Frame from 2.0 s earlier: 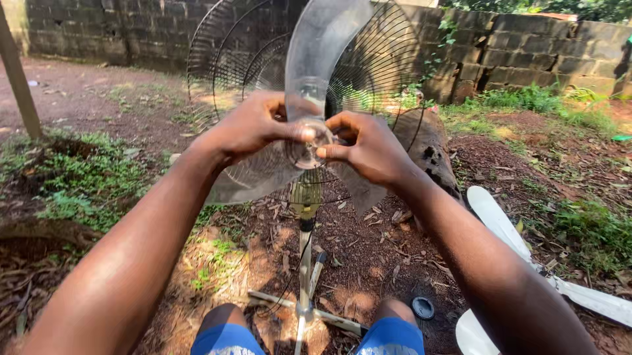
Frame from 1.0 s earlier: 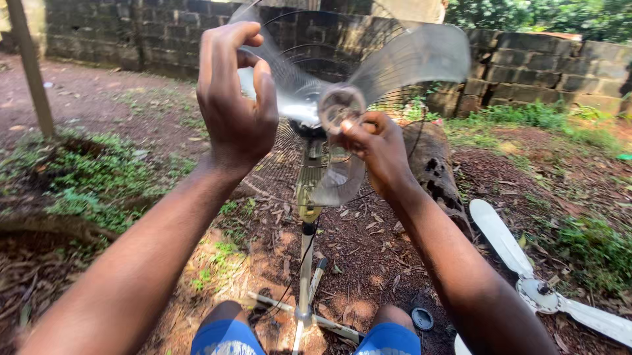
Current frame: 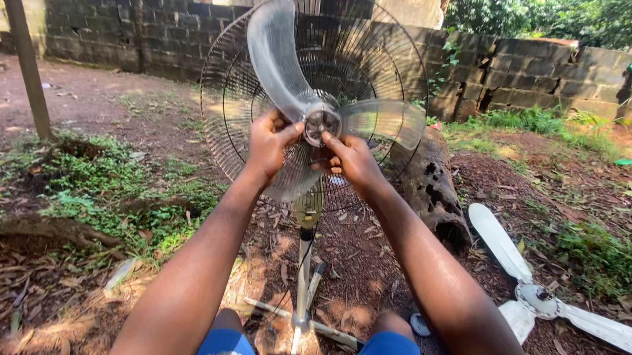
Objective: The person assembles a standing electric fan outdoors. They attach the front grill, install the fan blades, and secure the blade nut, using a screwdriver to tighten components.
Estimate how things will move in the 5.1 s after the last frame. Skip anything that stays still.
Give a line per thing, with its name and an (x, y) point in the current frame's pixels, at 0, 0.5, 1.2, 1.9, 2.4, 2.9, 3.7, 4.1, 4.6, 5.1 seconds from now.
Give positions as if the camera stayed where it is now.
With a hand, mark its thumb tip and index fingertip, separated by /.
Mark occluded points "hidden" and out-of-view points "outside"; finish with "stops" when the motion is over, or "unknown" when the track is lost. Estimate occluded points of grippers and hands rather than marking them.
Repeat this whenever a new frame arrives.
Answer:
translucent three-blade fan propeller: (321, 123) (318, 124) (318, 124) (318, 114) (322, 105) (316, 105) (319, 103) (320, 103) (324, 102) (321, 109)
left hand: (300, 126)/(300, 114) (299, 122)/(300, 110) (314, 136)/(316, 107) (316, 130)/(319, 97) (307, 122)/(316, 95) (309, 125)/(317, 91) (311, 110)/(316, 97) (312, 110)/(311, 99) (313, 117)/(306, 102) (312, 116)/(310, 78)
right hand: (328, 135)/(320, 147) (323, 135)/(314, 152) (330, 138)/(337, 113) (331, 122)/(337, 103) (331, 118)/(341, 100) (326, 114)/(332, 99) (332, 110)/(337, 104) (327, 109)/(335, 92) (331, 107)/(336, 89) (330, 114)/(327, 99)

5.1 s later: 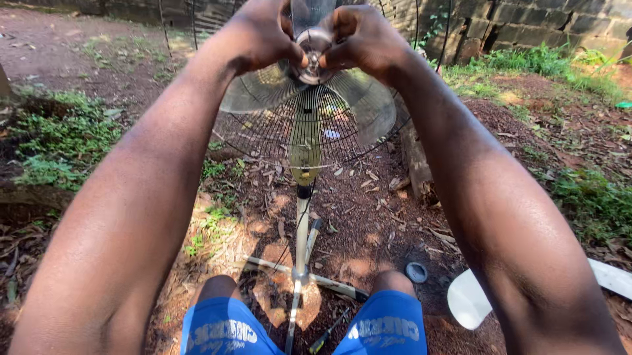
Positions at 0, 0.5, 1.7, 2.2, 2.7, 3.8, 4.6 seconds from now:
translucent three-blade fan propeller: (313, 54) (314, 49) (313, 48) (306, 47) (373, 117) stops
round pale grey blade nut: hidden hidden hidden hidden hidden (412, 261) (380, 283)
left hand: (302, 63)/(298, 14) (306, 59)/(297, 35) unknown
right hand: (324, 59)/(320, 41) (326, 64)/(327, 52) (320, 38)/(323, 43) (317, 39)/(317, 43) (446, 128)/(422, 124) (417, 203)/(390, 197) (391, 276)/(389, 274)

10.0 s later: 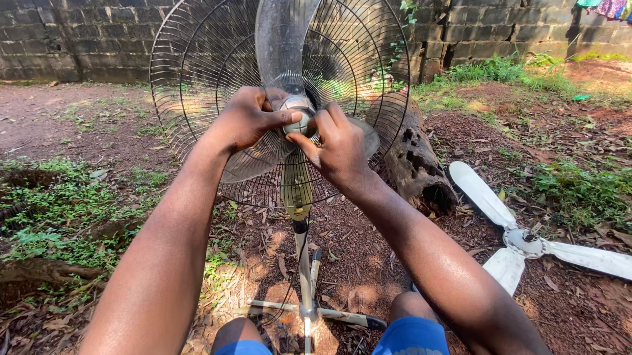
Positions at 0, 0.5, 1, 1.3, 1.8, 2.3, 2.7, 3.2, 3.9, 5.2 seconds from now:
left hand: (297, 119)/(296, 110) (296, 125)/(295, 108) (295, 127)/(294, 107) (295, 129)/(296, 107) (296, 134)/(297, 108) (296, 133)/(296, 112) (295, 136)/(297, 113) (296, 130)/(297, 112) (295, 143)/(295, 103) (300, 150)/(298, 106)
right hand: (291, 139)/(313, 129) (295, 143)/(313, 133) (299, 138)/(309, 122) (298, 142)/(305, 120) (300, 145)/(303, 122) (298, 144)/(301, 123) (299, 143)/(305, 121) (300, 145)/(308, 123) (311, 141)/(326, 135) (304, 137)/(310, 109)

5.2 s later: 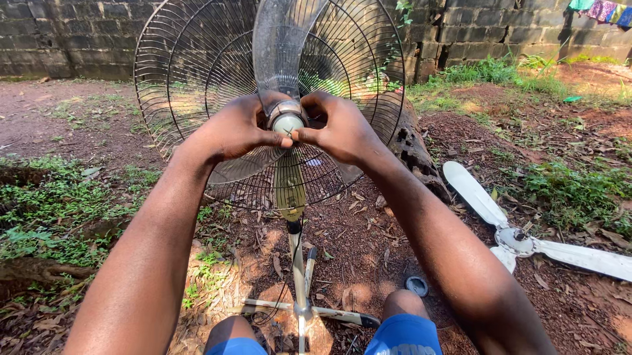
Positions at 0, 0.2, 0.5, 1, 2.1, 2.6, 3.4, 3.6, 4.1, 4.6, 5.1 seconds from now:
left hand: (292, 150)/(290, 106) (290, 150)/(291, 108) (291, 142)/(292, 106) (284, 125)/(291, 108) (288, 128)/(290, 106) (283, 139)/(291, 105) (283, 145)/(290, 104) (288, 135)/(290, 105) (283, 137)/(290, 107) (281, 139)/(289, 105) (283, 131)/(289, 105)
right hand: (295, 137)/(302, 108) (290, 135)/(302, 110) (291, 130)/(300, 108) (288, 148)/(302, 110) (281, 146)/(301, 100) (283, 150)/(301, 103) (299, 132)/(300, 102) (289, 143)/(301, 101) (292, 134)/(299, 102) (284, 147)/(303, 100) (294, 142)/(299, 101)

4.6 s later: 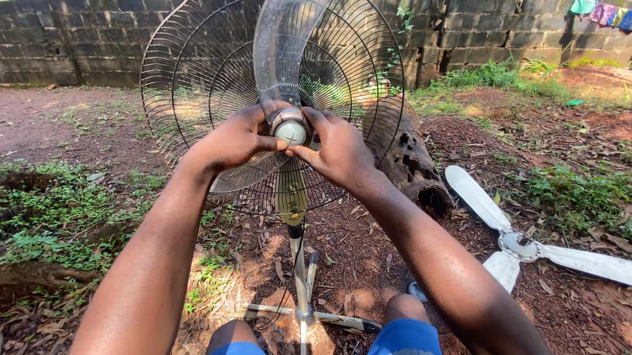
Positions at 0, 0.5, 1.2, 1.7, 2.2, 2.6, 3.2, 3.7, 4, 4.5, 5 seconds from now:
left hand: (286, 145)/(294, 111) (288, 137)/(294, 111) (283, 150)/(292, 113) (289, 140)/(293, 112) (285, 130)/(295, 111) (282, 124)/(294, 111) (291, 131)/(295, 114) (286, 134)/(296, 111) (287, 132)/(295, 111) (286, 136)/(295, 112) (284, 130)/(295, 110)
right hand: (288, 152)/(307, 107) (299, 148)/(304, 107) (298, 147)/(303, 107) (299, 143)/(303, 113) (288, 152)/(292, 128) (292, 152)/(296, 131) (287, 150)/(302, 129) (288, 152)/(297, 126) (291, 153)/(294, 125) (292, 149)/(290, 125) (293, 143)/(290, 120)

